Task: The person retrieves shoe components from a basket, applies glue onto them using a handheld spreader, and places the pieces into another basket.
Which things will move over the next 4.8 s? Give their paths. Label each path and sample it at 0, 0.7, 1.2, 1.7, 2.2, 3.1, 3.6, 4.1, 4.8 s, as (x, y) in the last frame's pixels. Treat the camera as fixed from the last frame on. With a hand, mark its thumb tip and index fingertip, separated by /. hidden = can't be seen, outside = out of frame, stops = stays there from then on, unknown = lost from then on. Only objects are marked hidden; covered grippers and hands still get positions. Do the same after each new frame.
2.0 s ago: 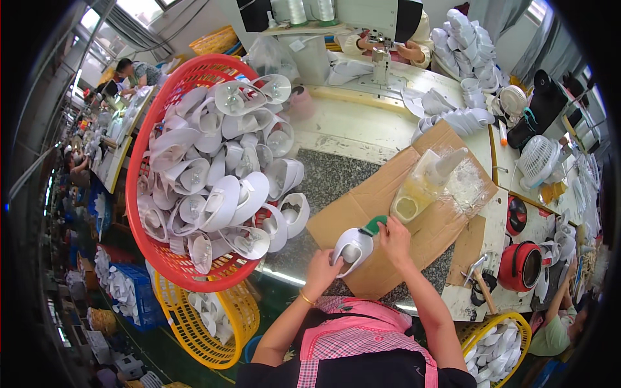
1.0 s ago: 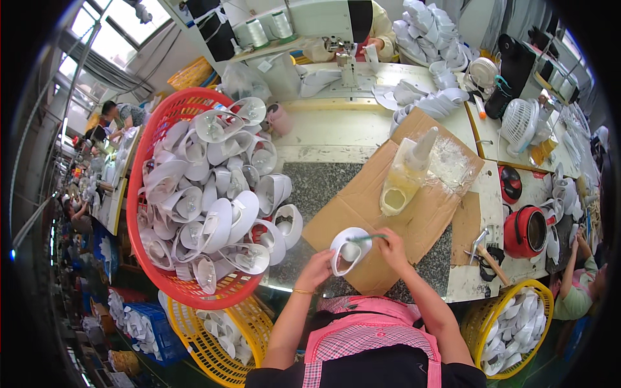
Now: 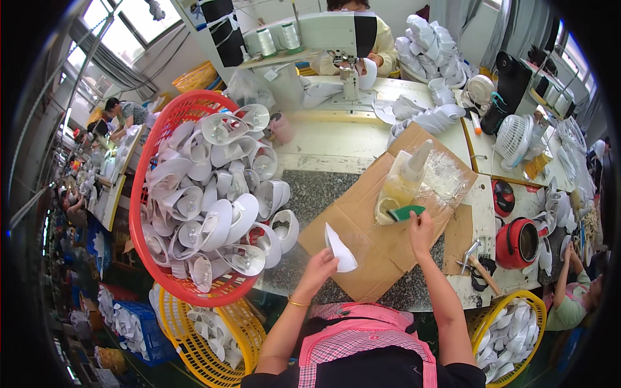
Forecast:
green glue spreader: (406, 212) (372, 251) (369, 239) (357, 255) (366, 256) (358, 223) (353, 217) (396, 207) (364, 235)
white shoe upper: (339, 250) (340, 242) (341, 243) (339, 254) (334, 266) (334, 230) (330, 231) (343, 253) (350, 244)
left hand: (335, 256)/(339, 249) (330, 243)/(336, 237) (328, 248)/(337, 243) (319, 259)/(328, 252) (317, 275)/(326, 266) (347, 240)/(336, 236) (338, 248)/(336, 249) (327, 251)/(330, 252) (338, 229)/(340, 231)
right hand: (410, 214)/(411, 214) (382, 257)/(376, 251) (382, 240)/(380, 235) (373, 257)/(365, 252) (370, 257)/(371, 256) (368, 221)/(368, 221) (357, 219)/(355, 217) (405, 211)/(405, 206) (376, 235)/(370, 230)

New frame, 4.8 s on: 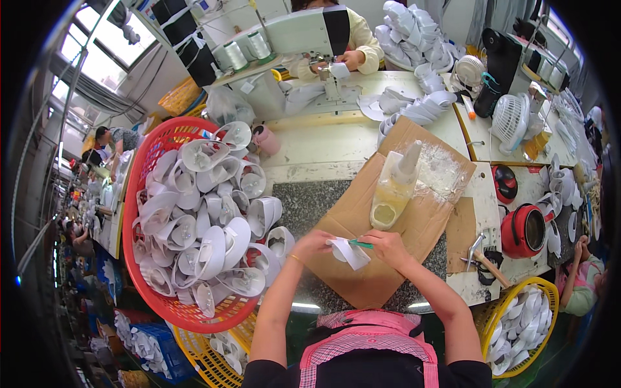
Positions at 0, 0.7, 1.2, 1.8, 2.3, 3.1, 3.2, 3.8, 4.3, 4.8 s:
green glue spreader: (361, 244) (371, 256) (366, 270) (395, 254) (394, 248) (405, 252) (408, 253) (397, 215) (396, 209) (396, 209)
white shoe upper: (349, 252) (348, 267) (349, 266) (343, 263) (268, 343) (218, 362) stops
left hand: (336, 238)/(338, 239) (340, 270)/(340, 269) (343, 280)/(342, 279) (333, 268)/(331, 266) (262, 348)/(262, 345) (251, 337)/(242, 337) (270, 317)/(261, 314) (290, 291)/(293, 295) (262, 359)/(265, 359) (235, 372)/(231, 368)
right hand: (373, 243)/(366, 240) (378, 260)/(373, 255) (377, 264)/(379, 263) (403, 249)/(405, 241) (410, 238)/(416, 232) (410, 245)/(416, 243) (416, 244)/(421, 243) (407, 217)/(412, 220) (410, 282)/(414, 279) (351, 321)/(358, 318)

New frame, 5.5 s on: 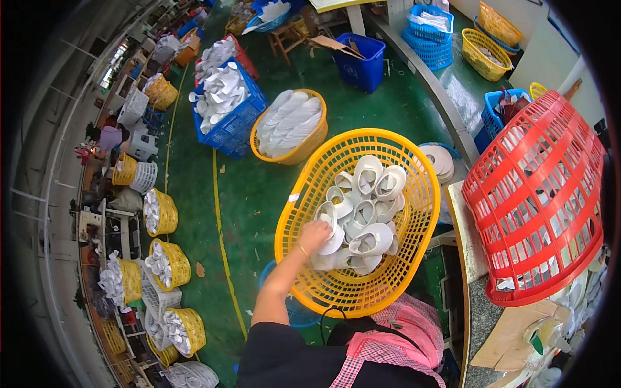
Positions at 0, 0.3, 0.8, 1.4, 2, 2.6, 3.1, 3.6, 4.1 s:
white shoe upper: (325, 217) (322, 220) (315, 209) (312, 208) (366, 178) (372, 179) stops
left hand: (326, 239)/(329, 233) (322, 238)/(322, 236) (315, 223)/(314, 222) (295, 219)/(296, 216) (356, 192)/(352, 189) (411, 261)/(406, 260) unknown
right hand: (458, 347)/(453, 352) (469, 341)/(461, 346) (381, 254)/(380, 250) (349, 229)/(347, 224) (400, 286)/(408, 284) (427, 315)/(436, 298) (484, 352)/(488, 343) (476, 344)/(477, 335) (471, 323)/(472, 315)

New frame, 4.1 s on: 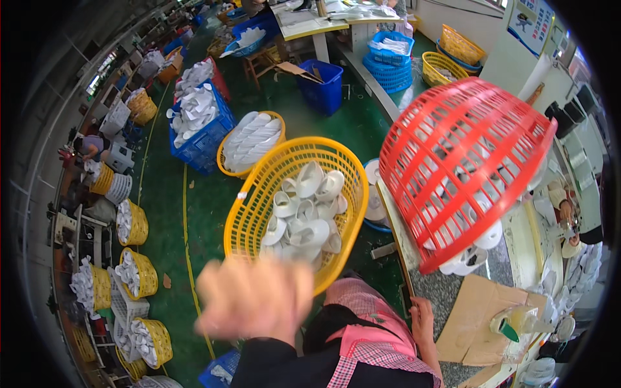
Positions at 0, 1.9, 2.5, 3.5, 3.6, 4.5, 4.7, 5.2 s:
left hand: (230, 307)/(241, 289) (411, 304)/(409, 304) (461, 383)/(475, 364) (452, 372)/(478, 350) (456, 361)/(480, 335) (457, 365)/(479, 345) (464, 358)/(483, 334) (456, 359)/(475, 338)
right hand: (416, 309)/(415, 300) (441, 337)/(436, 342) (494, 352)/(490, 334) (471, 341)/(465, 343) (472, 344)/(466, 347) (481, 342)/(474, 345) (482, 342)/(479, 332) (485, 331)/(476, 325)

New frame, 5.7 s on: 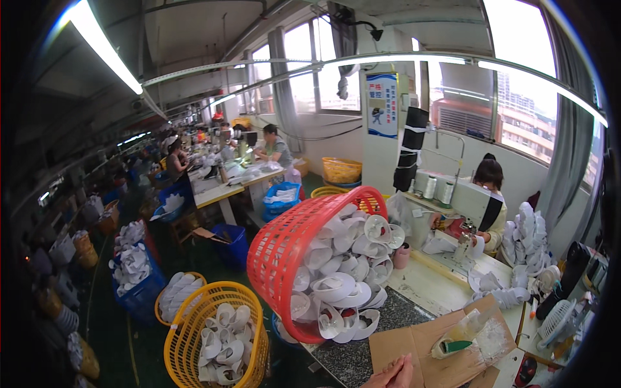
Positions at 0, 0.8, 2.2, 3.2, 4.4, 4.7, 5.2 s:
left hand: (402, 385)/(400, 356) (369, 379)/(352, 354) (356, 372)/(358, 359) unknown
right hand: (406, 358)/(394, 362) (367, 347)/(358, 359) (363, 350)/(355, 360) (372, 348)/(366, 362) (379, 367)/(375, 351) (411, 337)/(406, 330) (351, 383)/(345, 376)

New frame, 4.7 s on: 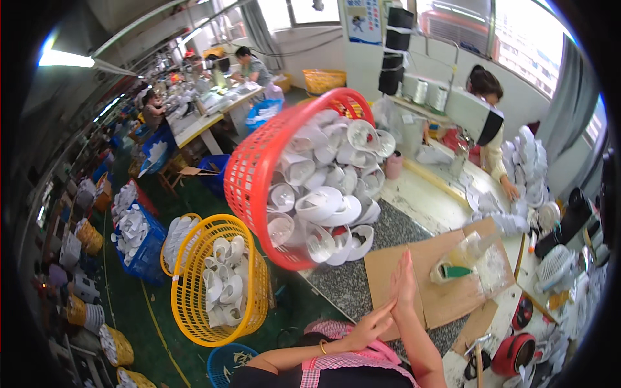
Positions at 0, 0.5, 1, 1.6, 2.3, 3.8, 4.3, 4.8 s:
white shoe upper: (318, 203) (318, 203) (318, 204) (331, 171) (359, 284) (396, 292) (416, 304) (418, 307)
left hand: (390, 320)/(391, 297) (357, 283)/(352, 265) (322, 316)/(315, 298) (301, 328)/(304, 320) (348, 268)/(361, 275) (386, 302)/(392, 303) (395, 323)/(399, 316) (389, 318)/(394, 312)
right hand: (409, 263)/(404, 253) (348, 314)/(342, 305) (331, 229)/(330, 222) (338, 183)/(338, 178) (371, 297)/(366, 294) (406, 366)/(408, 364) (420, 338)/(413, 334) (431, 316)/(420, 302)

